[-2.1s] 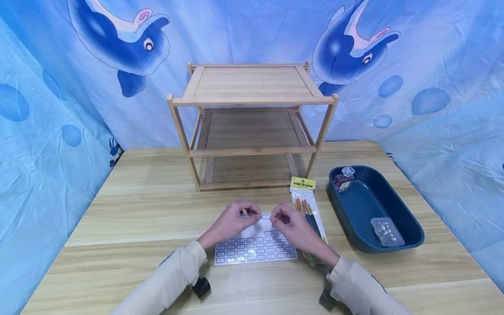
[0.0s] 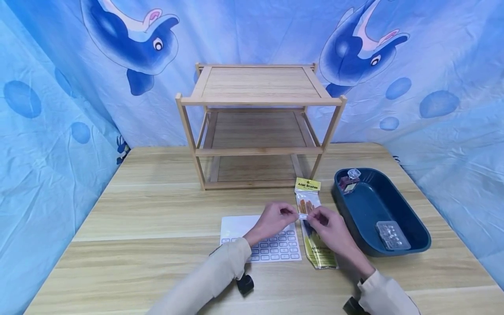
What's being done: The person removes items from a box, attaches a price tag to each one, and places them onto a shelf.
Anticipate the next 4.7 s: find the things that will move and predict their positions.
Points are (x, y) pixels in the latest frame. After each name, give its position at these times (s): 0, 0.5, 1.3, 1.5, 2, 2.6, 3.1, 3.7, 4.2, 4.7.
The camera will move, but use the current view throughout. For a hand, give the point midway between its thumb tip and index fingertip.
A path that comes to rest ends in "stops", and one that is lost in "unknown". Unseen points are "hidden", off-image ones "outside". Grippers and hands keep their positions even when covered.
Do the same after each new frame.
small white price tag sticker: (303, 216) (307, 218) (311, 221) (311, 221) (312, 221) (311, 221) (312, 221) (312, 221) (312, 220) (315, 216)
left hand: (295, 218) (300, 219) (302, 222) (302, 223) (303, 224) (303, 224) (302, 223) (298, 215) (296, 209) (302, 204)
right hand: (305, 220) (311, 220) (315, 223) (315, 223) (315, 223) (314, 223) (316, 223) (318, 219) (318, 218) (321, 212)

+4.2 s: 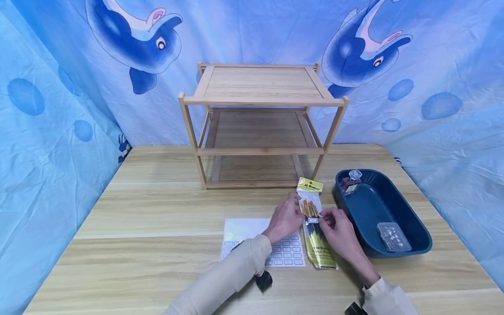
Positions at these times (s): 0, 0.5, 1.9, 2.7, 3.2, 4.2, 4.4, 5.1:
small white price tag sticker: (313, 220) (316, 216) (313, 211) (317, 210) (318, 210) (319, 208) (319, 208) (334, 199)
yellow pack of artist brushes: (315, 222) (316, 219) (315, 212) (320, 211) (321, 211) (322, 209) (322, 209) (337, 198)
left hand: (297, 210) (303, 205) (288, 201) (233, 167) (191, 150) stops
right hand: (318, 219) (322, 213) (319, 209) (325, 207) (326, 208) (327, 207) (327, 206) (343, 197)

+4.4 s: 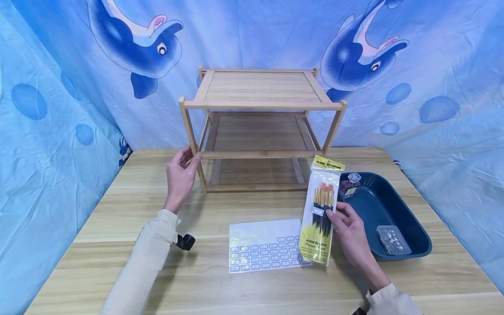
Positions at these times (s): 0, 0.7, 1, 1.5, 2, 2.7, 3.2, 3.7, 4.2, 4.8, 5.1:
small white price tag sticker: (318, 211) (333, 202) (340, 192) (336, 168) (339, 138) (322, 123) (309, 109) (298, 98) (289, 86) (282, 75) (279, 71)
yellow pack of artist brushes: (321, 212) (336, 201) (344, 190) (341, 166) (343, 137) (326, 122) (313, 109) (302, 99) (292, 88) (285, 80) (283, 75)
right hand: (326, 209) (341, 199) (351, 189) (349, 165) (351, 135) (332, 119) (319, 105) (308, 93) (298, 82) (291, 70) (289, 66)

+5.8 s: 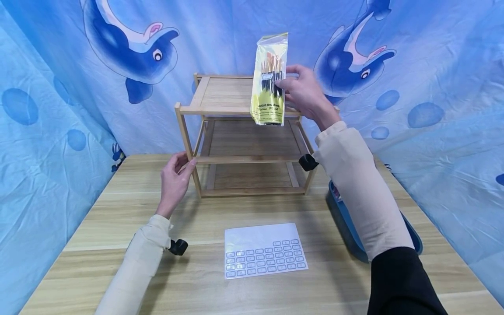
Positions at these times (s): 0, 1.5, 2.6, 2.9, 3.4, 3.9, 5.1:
small white price tag sticker: (266, 76) (259, 85) (259, 89) stops
yellow pack of artist brushes: (269, 81) (264, 92) stops
left hand: (186, 156) (186, 156) (186, 156) (186, 156) (187, 156) (186, 156) (186, 175)
right hand: (274, 75) (267, 82) (269, 80) (274, 80) (285, 103) (297, 134) (339, 163)

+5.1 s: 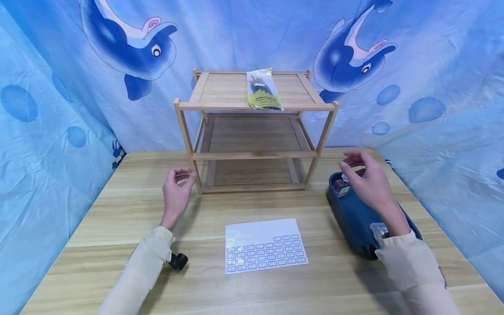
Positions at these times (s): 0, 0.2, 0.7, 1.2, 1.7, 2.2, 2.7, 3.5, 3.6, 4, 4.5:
left hand: (186, 172) (189, 180) (222, 190) (262, 205) (298, 221) (324, 233) (343, 238) (356, 240) stops
right hand: (340, 158) (345, 162) (349, 173) (353, 177) (353, 181) (352, 181) (351, 179) (348, 176) (348, 177) (346, 176) (342, 176)

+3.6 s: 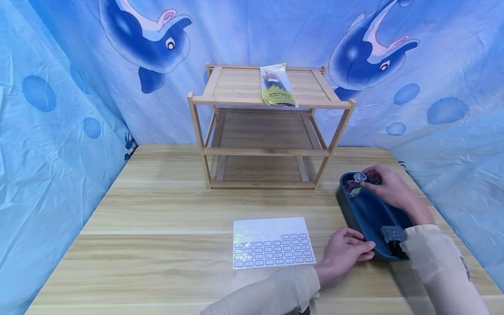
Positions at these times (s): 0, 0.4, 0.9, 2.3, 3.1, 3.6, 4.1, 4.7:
small pink perfume bottle: (354, 185) (355, 184) (355, 185) (358, 187) (362, 181) (362, 181) (349, 190) (336, 198)
left hand: (367, 243) (367, 244) (367, 244) (367, 244) (367, 243) (367, 243) (368, 243) (357, 246)
right hand: (361, 178) (359, 177) (355, 177) (359, 180) (366, 173) (367, 173) (351, 183) (340, 192)

